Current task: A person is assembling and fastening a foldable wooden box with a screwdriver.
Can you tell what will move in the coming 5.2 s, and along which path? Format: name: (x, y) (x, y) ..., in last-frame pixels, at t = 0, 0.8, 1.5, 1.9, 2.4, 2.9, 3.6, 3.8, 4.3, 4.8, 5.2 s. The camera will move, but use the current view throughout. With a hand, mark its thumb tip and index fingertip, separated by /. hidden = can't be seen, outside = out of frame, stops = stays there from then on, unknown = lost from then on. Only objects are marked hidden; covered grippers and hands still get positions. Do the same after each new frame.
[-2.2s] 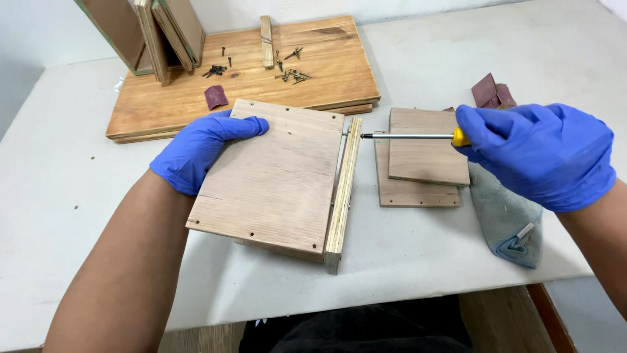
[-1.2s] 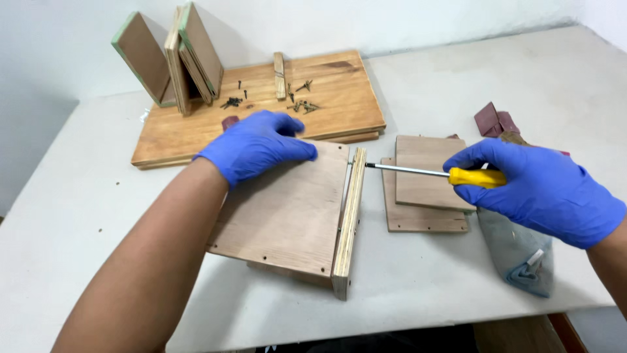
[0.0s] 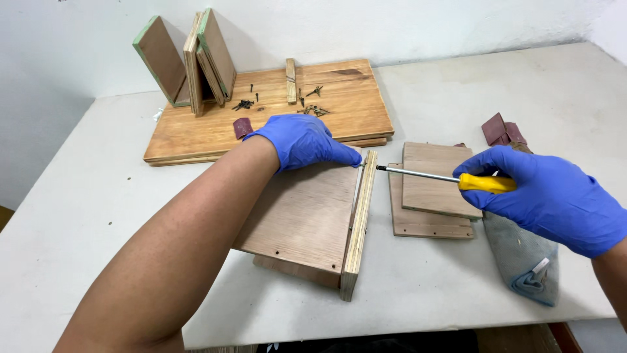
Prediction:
yellow-handled screwdriver: (450, 179) (450, 178) (452, 167) (451, 165) (453, 165) (451, 168) (454, 172) (451, 169) (448, 176) stops
partly assembled plywood box: (306, 218) (303, 210) (301, 207) (304, 208) (304, 205) stops
left hand: (368, 157)/(317, 164) (293, 148)/(292, 146) (292, 149)/(296, 144) (295, 148)/(295, 148) (296, 146)/(294, 144) (297, 147)/(297, 147) (299, 148)/(292, 143) (301, 150)/(301, 148) stops
right hand: (471, 191)/(468, 180) (470, 181)/(465, 149) (484, 183)/(473, 153) (471, 164)/(475, 157) (483, 177)/(471, 148) (470, 171)/(473, 158) (479, 176)/(471, 147) (466, 175)/(463, 153) (460, 183)/(445, 198) (472, 175)/(467, 154) (485, 196)/(442, 195)

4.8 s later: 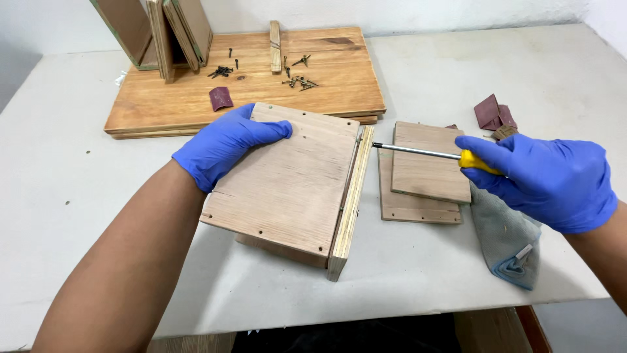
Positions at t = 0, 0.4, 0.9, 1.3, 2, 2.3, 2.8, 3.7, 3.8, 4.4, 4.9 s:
yellow-handled screwdriver: (448, 156) (444, 157) (448, 151) (445, 156) (451, 151) (451, 156) (449, 157) (454, 154) (454, 155) (469, 169) (459, 225)
left hand: (290, 127)/(291, 127) (289, 125)/(287, 125) (291, 123)/(289, 121) (290, 124)/(285, 124) (292, 123)/(292, 123) (296, 123)/(292, 122) (293, 124)/(299, 121) (306, 128)/(296, 125) (305, 128)/(295, 125) (295, 128)/(294, 127) (285, 147)/(289, 142)
right hand: (469, 159)/(466, 136) (481, 182)/(436, 179) (472, 156)/(465, 129) (485, 181)/(456, 160) (476, 160)/(469, 131) (486, 160)/(463, 169) (484, 172)/(472, 140) (479, 150)/(454, 171) (478, 150)/(448, 175) (496, 189)/(491, 177) (497, 239)/(495, 204)

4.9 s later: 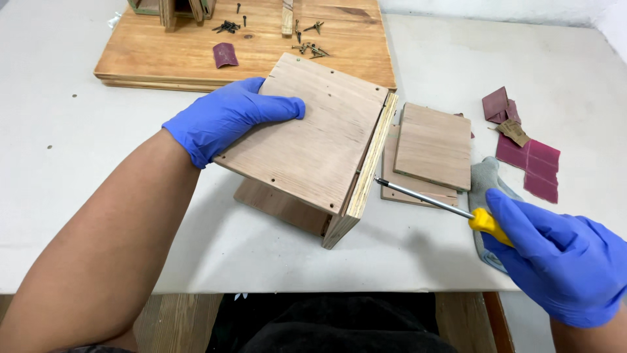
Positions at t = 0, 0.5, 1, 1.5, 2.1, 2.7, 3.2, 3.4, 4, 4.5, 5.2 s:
yellow-handled screwdriver: (458, 212) (461, 208) (462, 205) (459, 206) (457, 214) (460, 197) (453, 200) (459, 195) (454, 185) (451, 191) (463, 192)
right hand: (493, 228)/(498, 194) (503, 213)/(501, 193) (497, 187)/(492, 187) (478, 220)/(459, 177) (476, 254)/(465, 217) (491, 221)/(475, 171) (478, 212)/(438, 218) (487, 230)/(470, 202) (493, 213)/(478, 163) (482, 201)/(468, 184) (499, 213)/(481, 189)

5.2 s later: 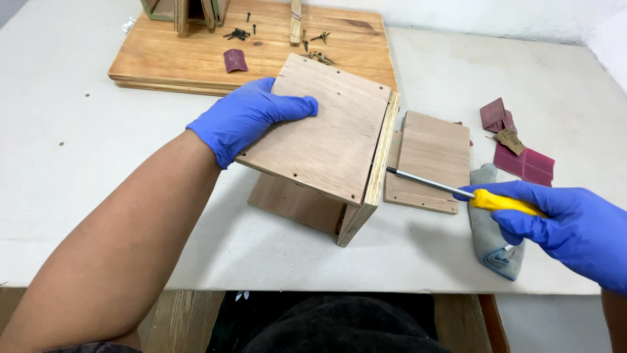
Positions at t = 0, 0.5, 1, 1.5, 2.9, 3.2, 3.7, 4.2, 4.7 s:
yellow-handled screwdriver: (465, 194) (504, 165) (479, 144) (468, 140) (477, 149) (470, 149) (469, 148) (479, 147) (499, 163)
partly assembled plywood box: (319, 144) (320, 149) (328, 152) (327, 151) (328, 158) (329, 158) (327, 160) (331, 161) (327, 157)
left hand: (316, 102)/(317, 103) (351, 81)/(324, 32) (401, 86)/(360, 103) (399, 87)/(358, 100) (404, 97)/(364, 105) (406, 96)/(365, 106) (399, 92)/(364, 104) (405, 95)/(368, 102) (359, 69)/(346, 66)
right hand: (500, 215)/(482, 192) (537, 187)/(526, 163) (502, 171)/(500, 140) (493, 157)/(500, 130) (491, 164)/(477, 169) (491, 179)/(493, 153) (486, 155)/(493, 136) (494, 149)/(481, 174) (506, 174)/(485, 190)

